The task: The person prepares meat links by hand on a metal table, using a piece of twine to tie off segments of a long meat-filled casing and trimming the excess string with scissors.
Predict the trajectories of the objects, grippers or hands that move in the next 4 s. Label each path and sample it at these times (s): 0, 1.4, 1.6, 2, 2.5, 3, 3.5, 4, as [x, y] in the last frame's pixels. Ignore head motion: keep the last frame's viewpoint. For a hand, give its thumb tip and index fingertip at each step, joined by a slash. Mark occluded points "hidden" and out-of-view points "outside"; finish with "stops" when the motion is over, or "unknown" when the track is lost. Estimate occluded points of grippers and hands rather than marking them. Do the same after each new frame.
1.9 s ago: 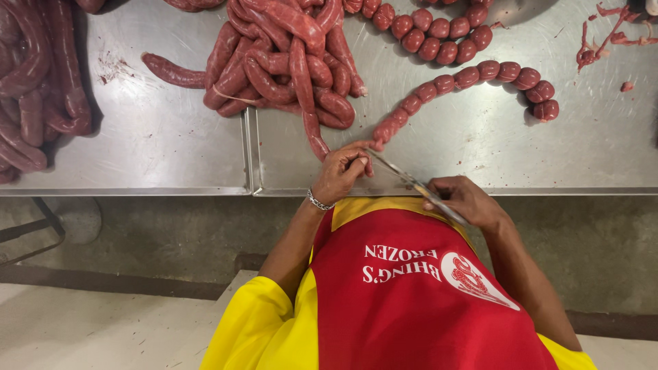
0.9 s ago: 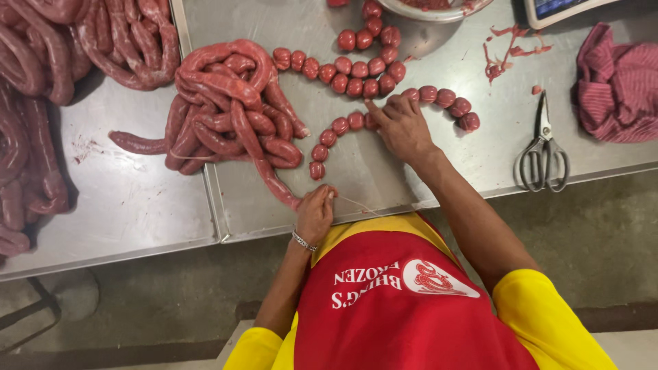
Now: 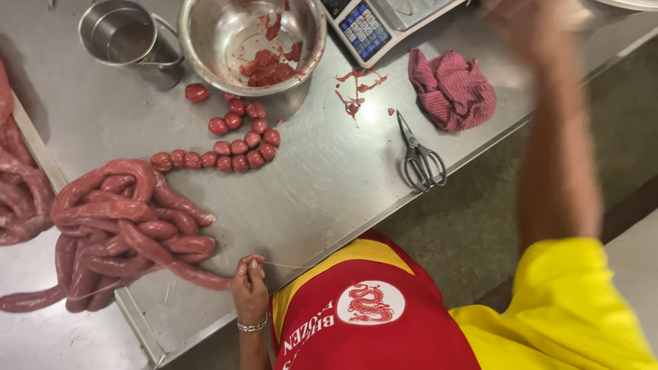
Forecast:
long meat-filled casing: [149, 247] [172, 244] [168, 239] [160, 245] [169, 239] [174, 243] [172, 241] [174, 238]
piece of white twine: [285, 265] [240, 259] [246, 272] [245, 271] [247, 259] [246, 278] [240, 259] [270, 259]
left hand: [254, 261]/[261, 260] [279, 253]/[275, 244] [265, 255]/[265, 242] [255, 269]/[239, 239] [242, 257]/[246, 256] [264, 255]/[265, 247] [265, 258]/[257, 239] [264, 253]/[271, 255]
right hand: [423, 53]/[434, 1] [262, 243]/[263, 239] [278, 271]/[272, 260] [281, 244]/[284, 256] [300, 238]/[301, 231] [288, 281]/[295, 276] [265, 243]/[269, 238] [329, 252]/[334, 255]

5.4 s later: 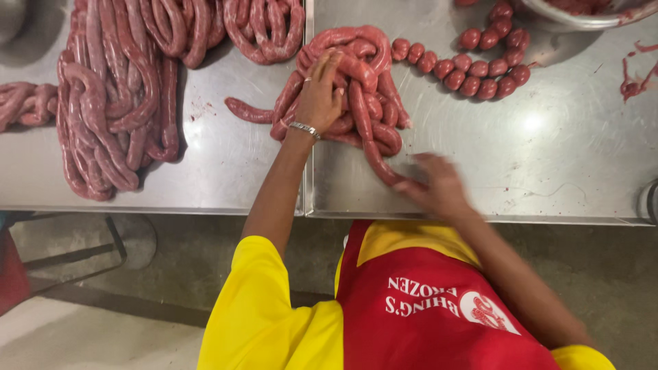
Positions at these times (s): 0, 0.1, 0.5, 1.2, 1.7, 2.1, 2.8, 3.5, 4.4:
long meat-filled casing: [361, 115] [358, 113] [420, 131] [443, 155] [421, 168] [397, 199] [396, 184] [395, 205] [402, 207]
left hand: [341, 85]/[338, 51] [342, 82]/[348, 49] [339, 64]/[342, 44] [408, 158]/[418, 132] [401, 179]/[401, 155] [373, 198]/[362, 186] [342, 57]/[322, 32] [400, 220]/[385, 201] [413, 221]/[404, 205]
right hand: [405, 189]/[419, 161] [385, 187]/[382, 160] [518, 221]/[501, 188] [598, 189]/[598, 173] [458, 185]/[444, 162] [405, 180]/[409, 152] [369, 105]/[371, 40] [412, 221]/[411, 182] [414, 219]/[416, 206]

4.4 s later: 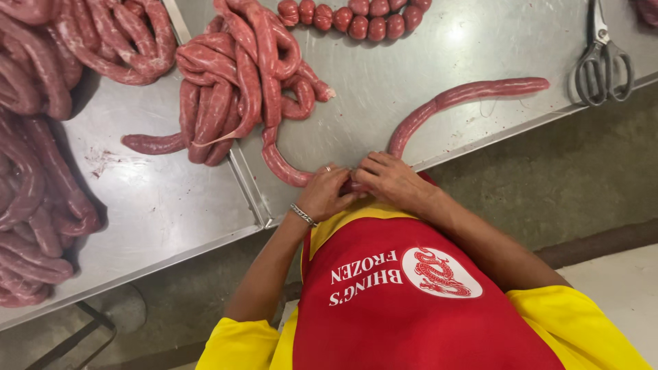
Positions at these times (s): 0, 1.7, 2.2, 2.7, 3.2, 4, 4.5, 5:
long meat-filled casing: [347, 186] [375, 141] [327, 169] [333, 163] [325, 198] [332, 186] [320, 179] [322, 164]
left hand: [364, 196]/[350, 182] [360, 170]/[333, 159] [272, 214]/[262, 206] [313, 206]/[291, 203] [329, 203]/[316, 206] [308, 201]/[305, 192] [277, 189]/[270, 182] [406, 154]/[397, 131]
right hand: [363, 194]/[359, 181] [609, 36]/[604, 31] [407, 142]/[421, 139] [422, 140]/[410, 107] [325, 203]/[331, 190] [351, 168]/[366, 165] [365, 170]/[373, 158] [400, 154]/[409, 131]

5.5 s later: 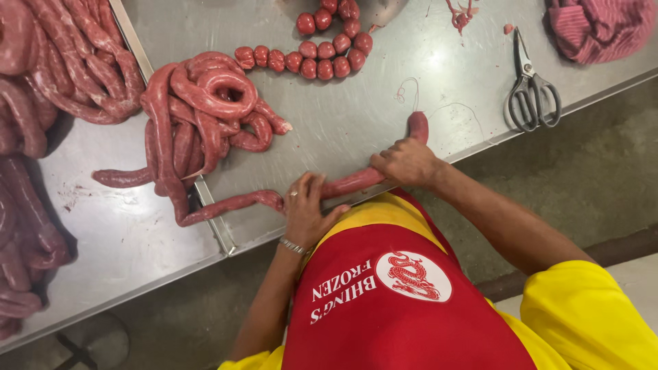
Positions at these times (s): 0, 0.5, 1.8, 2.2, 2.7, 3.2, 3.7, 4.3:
long meat-filled casing: [324, 189] [339, 197] [244, 204] [233, 206] [239, 200] [237, 208] [245, 206] [240, 202]
piece of white twine: [468, 110] [468, 110] [511, 175] [511, 161] [509, 134] [500, 186] [452, 130] [443, 203]
left hand: [346, 205]/[321, 183] [354, 202]/[330, 198] [363, 140]/[368, 154] [373, 148]/[373, 164] [366, 140]/[368, 157] [351, 135]/[366, 152] [355, 150]/[353, 164] [350, 144]/[358, 158]
right hand: [378, 170]/[383, 163] [394, 159]/[400, 142] [585, 199]/[603, 182] [416, 139]/[411, 91] [514, 194]/[506, 188] [475, 235]/[473, 241] [359, 187]/[337, 151] [486, 253]/[477, 257]

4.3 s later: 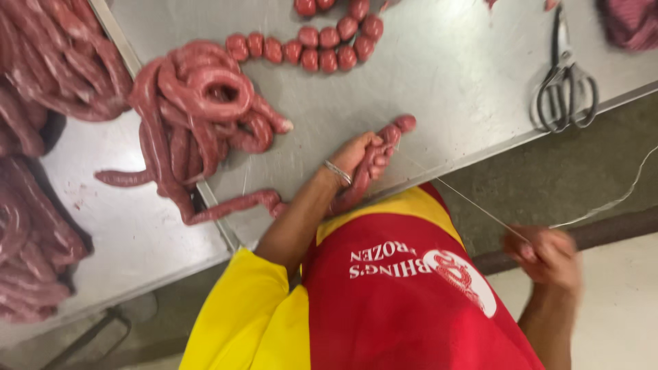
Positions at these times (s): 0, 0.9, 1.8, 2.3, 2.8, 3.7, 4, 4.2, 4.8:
long meat-filled casing: [269, 198] [279, 197] [279, 208] [284, 199] [281, 200] [282, 191] stops
piece of white twine: [478, 208] [530, 180] [495, 202] [504, 160] [433, 202] [414, 171] [423, 159] [411, 143] [385, 151]
left hand: [378, 136]/[386, 150] [382, 142]/[384, 162] [378, 144]/[390, 142] [384, 151]/[381, 170] [377, 150]/[385, 165] [380, 151]/[380, 169] [395, 166]/[386, 162] [393, 168]/[386, 162] [389, 172]/[387, 163]
right hand: [519, 247]/[508, 250] [566, 208]/[551, 189] [525, 219]/[523, 221] [401, 187]/[386, 157] [499, 245]/[493, 240] [429, 191]/[422, 144] [433, 161]/[443, 138] [406, 144]/[412, 131] [384, 149]/[383, 146]

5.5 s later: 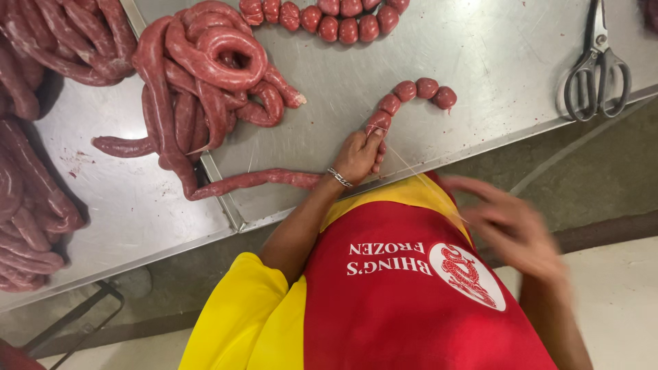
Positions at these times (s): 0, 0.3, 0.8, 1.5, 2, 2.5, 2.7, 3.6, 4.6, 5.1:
long meat-filled casing: [278, 176] [279, 176] [275, 179] [270, 173] [270, 174] [267, 176] [263, 171] [270, 185] stops
piece of white twine: [427, 182] [430, 189] [618, 180] [521, 176] [452, 199] [461, 152] [391, 158] [519, 146] [484, 184] [465, 179]
left hand: [380, 130]/[380, 154] [377, 135]/[383, 149] [376, 166]/[362, 134] [367, 139]/[368, 161] [357, 142]/[360, 154] [361, 147]/[365, 155] [359, 142]/[364, 151] [375, 150]/[380, 164] [361, 135]/[366, 145] [366, 145]/[372, 155]
right hand: [471, 220]/[462, 216] [492, 237]/[491, 228] [548, 183]/[541, 179] [528, 220]/[512, 209] [502, 221]/[502, 227] [378, 150]/[352, 123] [415, 186]/[408, 156] [555, 137]/[558, 121] [520, 205]/[510, 197] [529, 198]/[526, 199]

